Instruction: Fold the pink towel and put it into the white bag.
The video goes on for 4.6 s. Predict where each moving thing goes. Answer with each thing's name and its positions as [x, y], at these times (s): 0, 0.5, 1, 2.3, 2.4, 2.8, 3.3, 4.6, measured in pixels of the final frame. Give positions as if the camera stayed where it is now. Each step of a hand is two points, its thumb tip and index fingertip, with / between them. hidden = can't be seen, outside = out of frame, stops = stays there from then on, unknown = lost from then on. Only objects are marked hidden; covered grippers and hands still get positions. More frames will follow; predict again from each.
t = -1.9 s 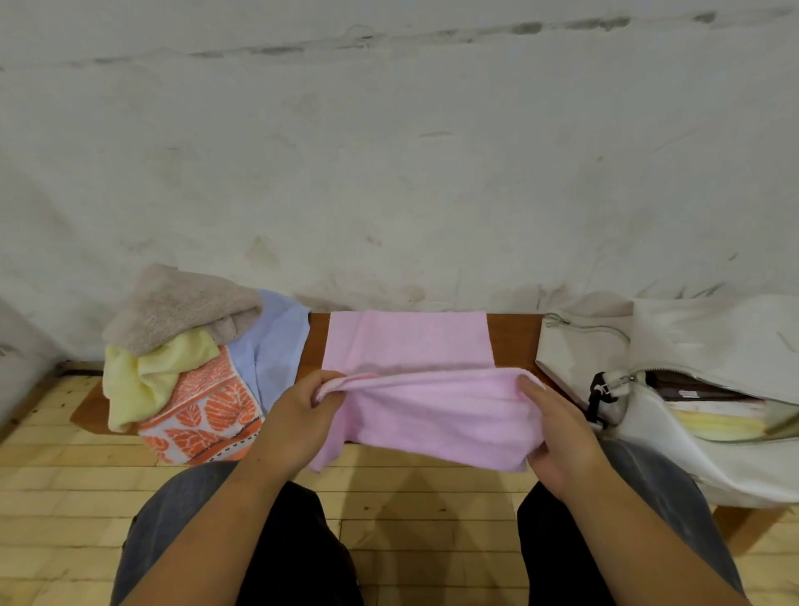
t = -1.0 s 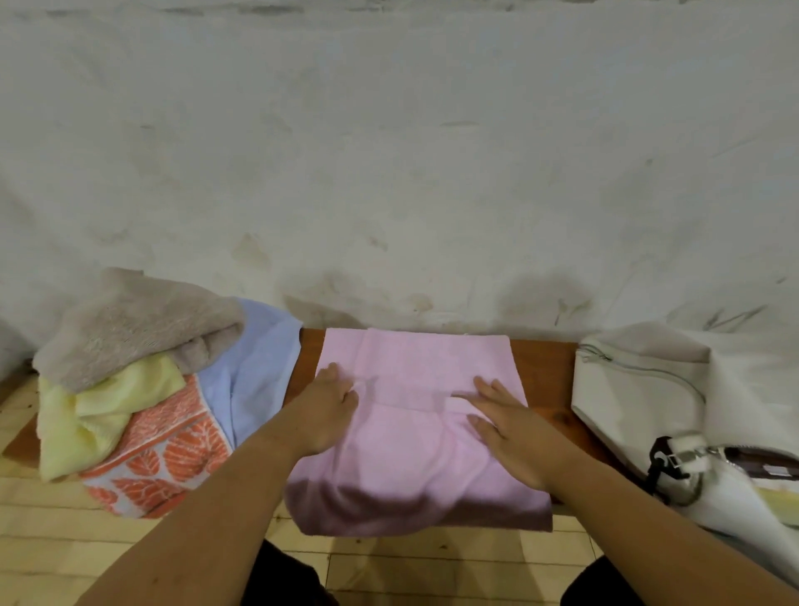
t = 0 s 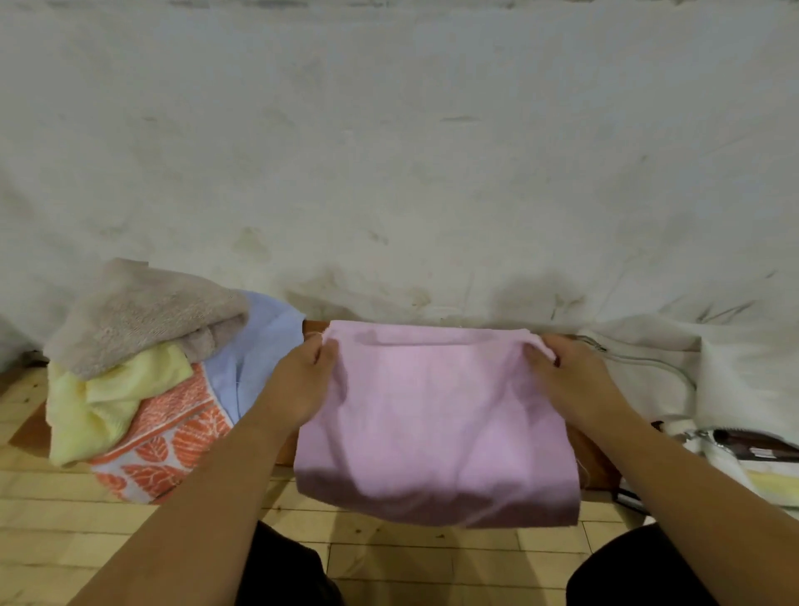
pink towel: [434, 422] [444, 421] [446, 416] [448, 417] [449, 416] [443, 411] [442, 412] [440, 390]
left hand: [336, 334]/[337, 359] [346, 387]/[340, 415] [330, 332]/[329, 355] [353, 330]/[348, 328] [353, 324]/[349, 318] [344, 309]/[342, 307] [338, 302]/[337, 304] [304, 271]/[307, 271]
right hand: [529, 347]/[526, 364] [533, 404]/[547, 429] [535, 336]/[536, 339] [540, 337]/[542, 348] [542, 334]/[543, 340] [548, 335]/[548, 336] [545, 341]/[543, 328] [595, 282]/[586, 283]

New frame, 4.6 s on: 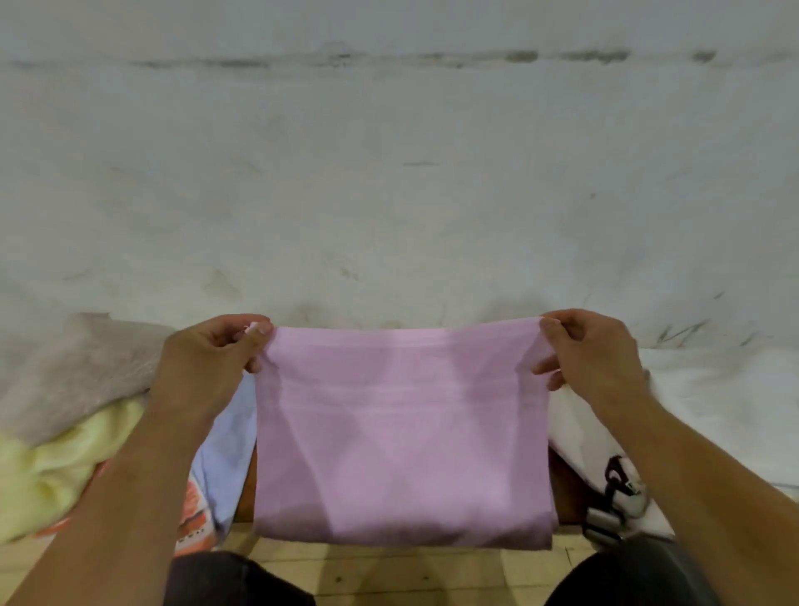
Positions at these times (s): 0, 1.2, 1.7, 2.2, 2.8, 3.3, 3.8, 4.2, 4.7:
pink towel: [404, 435] [396, 307] [386, 448] [392, 493] [397, 478] [394, 470] [396, 447] stops
left hand: [266, 321]/[268, 322] [157, 196]/[138, 153] [211, 478]/[216, 450] [228, 513]/[230, 522] [268, 457]/[270, 468] [294, 446]/[295, 446] [279, 390]/[281, 394] [278, 391]/[274, 390] [281, 387]/[261, 366]
right hand: [548, 319]/[540, 321] [632, 168]/[609, 169] [567, 452]/[559, 463] [554, 496]/[545, 509] [525, 442]/[516, 454] [489, 433]/[484, 443] [507, 372]/[498, 377] [495, 382]/[486, 386] [481, 391]/[496, 368]

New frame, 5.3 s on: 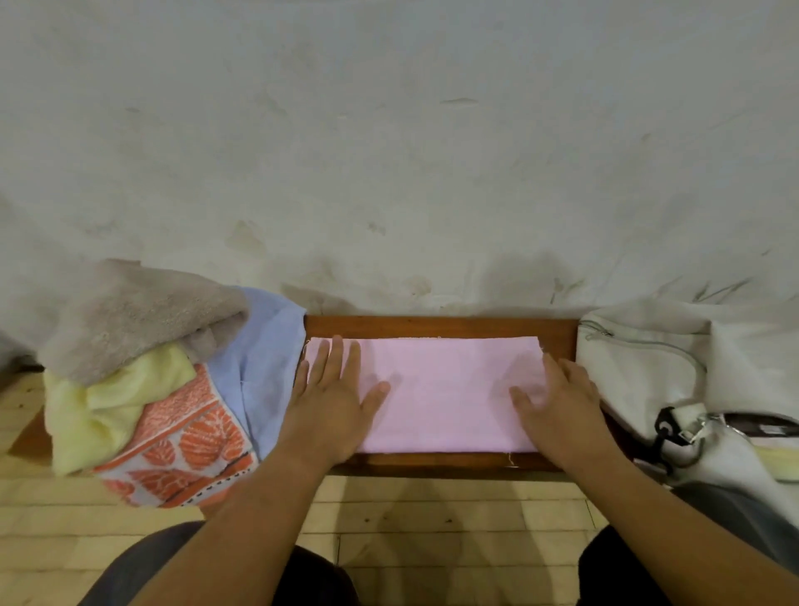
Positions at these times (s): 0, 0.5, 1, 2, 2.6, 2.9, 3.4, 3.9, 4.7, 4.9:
pink towel: [431, 395] [426, 397] [425, 393] [441, 388] [421, 395] [418, 396] [430, 399] [456, 417] [699, 437] outside
left hand: [380, 377]/[347, 335] [420, 469]/[415, 420] [459, 484]/[441, 413] [398, 389]/[391, 375] [376, 379]/[386, 351] [359, 383]/[363, 354] [370, 396]/[365, 358] [387, 414]/[401, 377] [632, 388]/[618, 375] [750, 439]/[713, 362]
right hand: [515, 386]/[545, 355] [547, 427]/[562, 443] [550, 393]/[558, 386] [417, 432]/[414, 410] [430, 411]/[444, 371] [426, 423]/[432, 380] [458, 378]/[478, 393] [478, 412]/[482, 411] [771, 423]/[710, 405] outside

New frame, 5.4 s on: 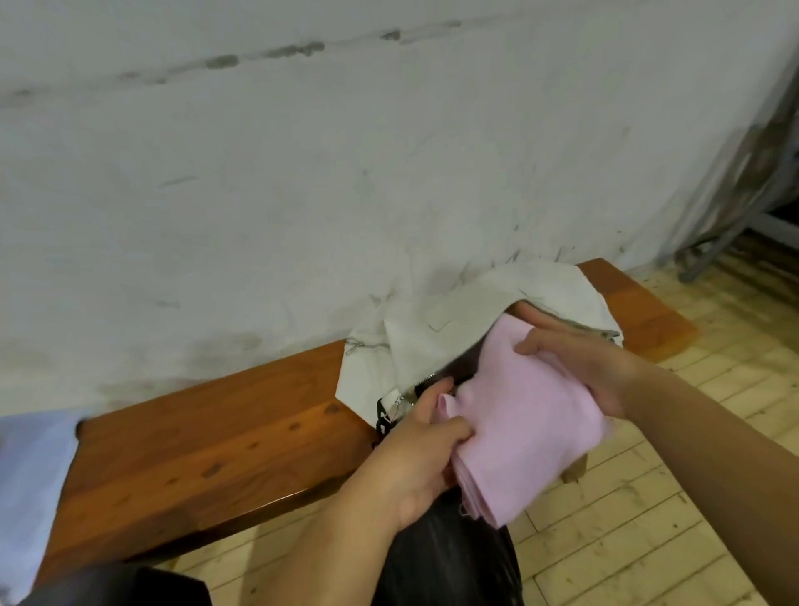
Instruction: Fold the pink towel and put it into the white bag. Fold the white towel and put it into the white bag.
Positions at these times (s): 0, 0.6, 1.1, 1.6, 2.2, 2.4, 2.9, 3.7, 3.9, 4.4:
pink towel: [522, 419] [483, 343] [462, 346] [455, 348] [456, 383] [456, 394] [456, 390] [456, 384] stops
left hand: [470, 433]/[461, 381] [426, 334]/[415, 300] [430, 346]/[427, 318] [414, 345]/[408, 330] [446, 374]/[448, 381] [443, 361]/[441, 357] [460, 356]/[465, 372] [234, 483]/[258, 474] [136, 517]/[146, 493] outside
right hand: [512, 344]/[508, 301] [497, 303]/[498, 260] [472, 303]/[481, 269] [466, 319]/[476, 315] [449, 368]/[449, 360] [438, 368]/[442, 372] [460, 373]/[459, 368] [242, 475]/[233, 480] [219, 504]/[208, 502] [215, 511]/[206, 505]

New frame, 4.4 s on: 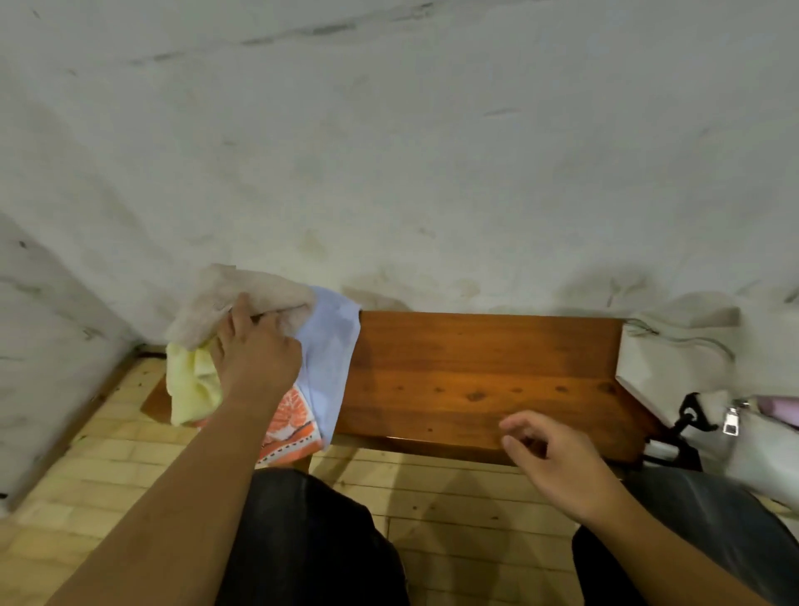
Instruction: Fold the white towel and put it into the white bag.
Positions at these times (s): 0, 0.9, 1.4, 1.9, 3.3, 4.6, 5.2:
off-white towel: [237, 300] [507, 403] [514, 383] [532, 395] [490, 396] [471, 412] [467, 400]
left hand: [283, 346]/[277, 320] [476, 425]/[479, 372] [521, 446]/[513, 384] [545, 442]/[533, 391] [390, 312]/[388, 324] [381, 401]/[385, 408] [387, 354]/[387, 355]
right hand: [504, 437]/[496, 427] [513, 409]/[513, 395] [539, 386]/[505, 382] [535, 410]/[519, 406] [591, 324]/[595, 350] [564, 431]/[570, 456] [550, 376]/[558, 381]

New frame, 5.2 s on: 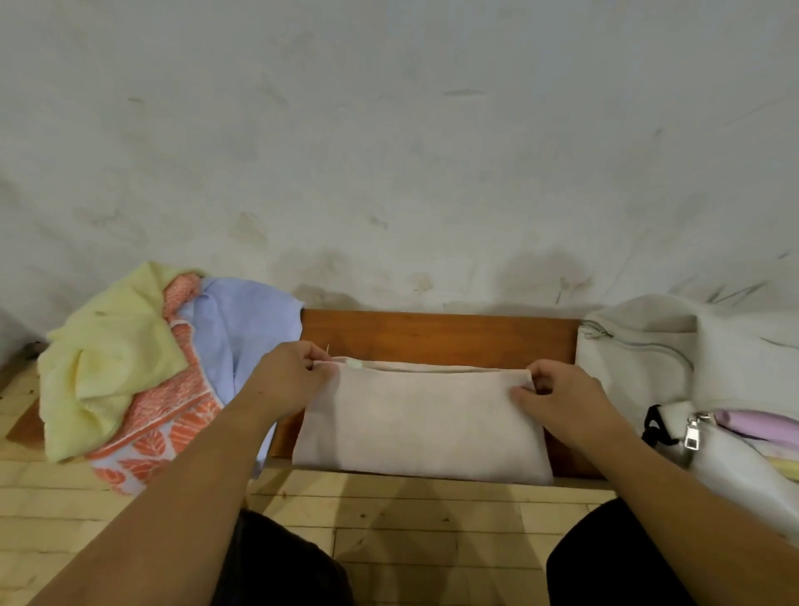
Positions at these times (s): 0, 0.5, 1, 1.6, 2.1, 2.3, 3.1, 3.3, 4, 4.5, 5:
off-white towel: [424, 421] [427, 419] [428, 420] [433, 403] [442, 409] [435, 406] [431, 406] [429, 403] [470, 399] [475, 384] [478, 392]
left hand: [333, 361]/[332, 362] [334, 352]/[327, 355] [337, 350]/[322, 349] [425, 399]/[410, 350] [463, 389]/[451, 347] [566, 466]/[562, 426] [541, 403]/[536, 408] [529, 392]/[530, 398] [402, 430]/[396, 397] [452, 427]/[458, 406] [429, 394]/[425, 366]
right hand: [511, 385]/[519, 391] [523, 370]/[520, 383] [505, 374]/[532, 352] [460, 400]/[469, 354] [543, 373]/[541, 347] [589, 371]/[564, 361] [558, 396]/[539, 408] [524, 397]/[498, 385] [556, 383]/[550, 372] [480, 407]/[465, 364] [431, 445]/[428, 396]

